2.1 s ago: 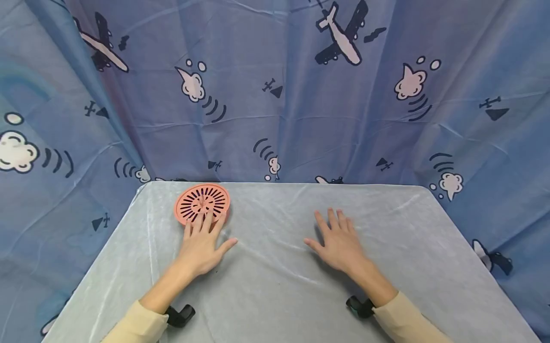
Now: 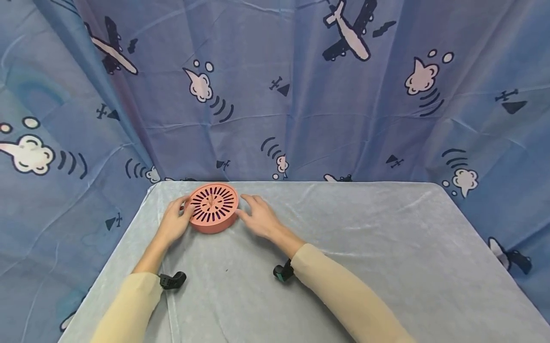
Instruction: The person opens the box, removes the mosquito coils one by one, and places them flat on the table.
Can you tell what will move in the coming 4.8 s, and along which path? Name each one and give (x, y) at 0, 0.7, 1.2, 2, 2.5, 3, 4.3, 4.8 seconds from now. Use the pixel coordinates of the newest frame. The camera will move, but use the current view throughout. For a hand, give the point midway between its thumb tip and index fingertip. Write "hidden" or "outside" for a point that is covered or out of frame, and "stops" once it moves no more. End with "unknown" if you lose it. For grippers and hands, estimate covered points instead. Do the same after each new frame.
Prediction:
round salmon-pink box: (213, 209) (212, 209) (217, 211) (239, 216) (258, 216) (279, 216) (299, 222) (299, 222)
slotted salmon-pink lid: (212, 204) (211, 204) (216, 206) (239, 210) (258, 210) (279, 211) (298, 217) (299, 218)
left hand: (200, 200) (203, 200) (207, 203) (229, 207) (249, 208) (267, 209) (287, 215) (288, 215)
right hand: (249, 201) (239, 203) (244, 206) (267, 210) (289, 208) (309, 209) (329, 215) (331, 213)

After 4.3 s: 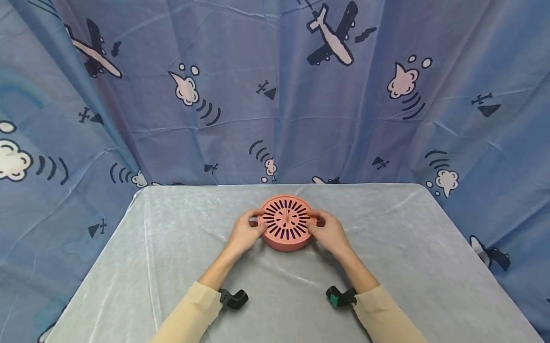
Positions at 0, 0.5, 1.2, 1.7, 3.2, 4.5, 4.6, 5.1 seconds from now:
slotted salmon-pink lid: (286, 219) (287, 220) (286, 220) (285, 219) (288, 216) (322, 199) (324, 197) (328, 195)
right hand: (316, 217) (318, 215) (317, 205) (298, 207) (295, 208) (331, 189) (332, 187) (337, 186)

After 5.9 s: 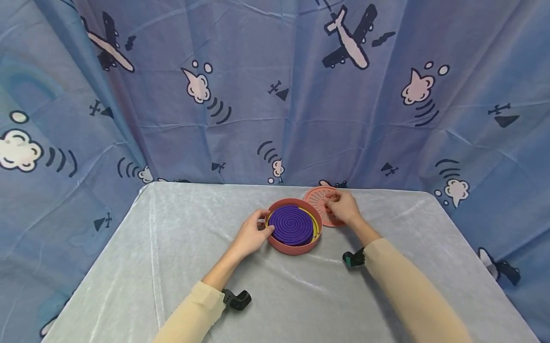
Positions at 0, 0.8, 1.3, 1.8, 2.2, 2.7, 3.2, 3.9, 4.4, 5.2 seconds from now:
right hand: (335, 198) (340, 191) (323, 194) (308, 202) (302, 205) (299, 210) (299, 211) (302, 206) (305, 209) (307, 209)

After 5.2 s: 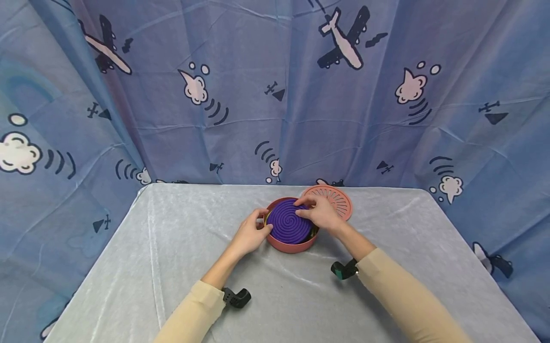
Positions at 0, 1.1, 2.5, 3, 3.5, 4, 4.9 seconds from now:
purple mosquito coil: (290, 221) (322, 217) (373, 216) (374, 220) stops
right hand: (304, 208) (337, 202) (390, 204) (392, 211) (400, 215) (393, 210) (353, 198)

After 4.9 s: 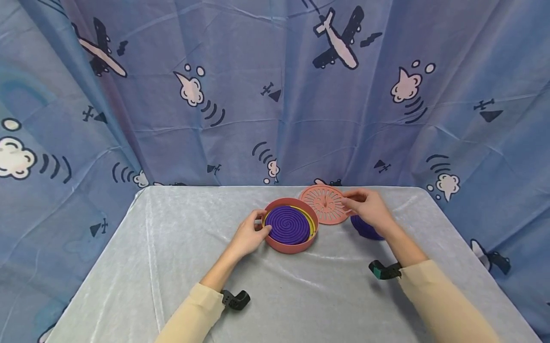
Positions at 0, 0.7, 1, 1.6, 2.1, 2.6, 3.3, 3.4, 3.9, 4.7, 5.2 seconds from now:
purple mosquito coil: (287, 225) (287, 225) (287, 225) (287, 225) (287, 226) (287, 225) (287, 224) (287, 223) (288, 223) (296, 218) (311, 218)
right hand: (351, 197) (321, 199) (312, 201) (297, 207) (295, 210) (295, 210) (299, 206) (299, 205) (298, 212) (308, 205) (323, 204)

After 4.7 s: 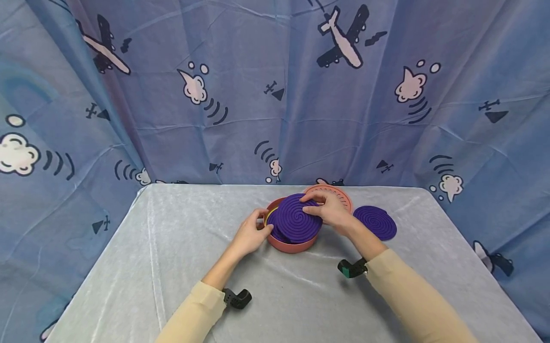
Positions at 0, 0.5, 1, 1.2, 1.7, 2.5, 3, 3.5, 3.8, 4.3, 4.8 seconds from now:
purple mosquito coil: (298, 217) (313, 218) (329, 220) (336, 220) (356, 220) (399, 220) (418, 226) (423, 232) (423, 236) stops
right hand: (311, 205) (326, 204) (342, 207) (348, 208) (368, 206) (412, 207) (432, 212) (441, 221) (441, 227) (449, 230) (427, 219)

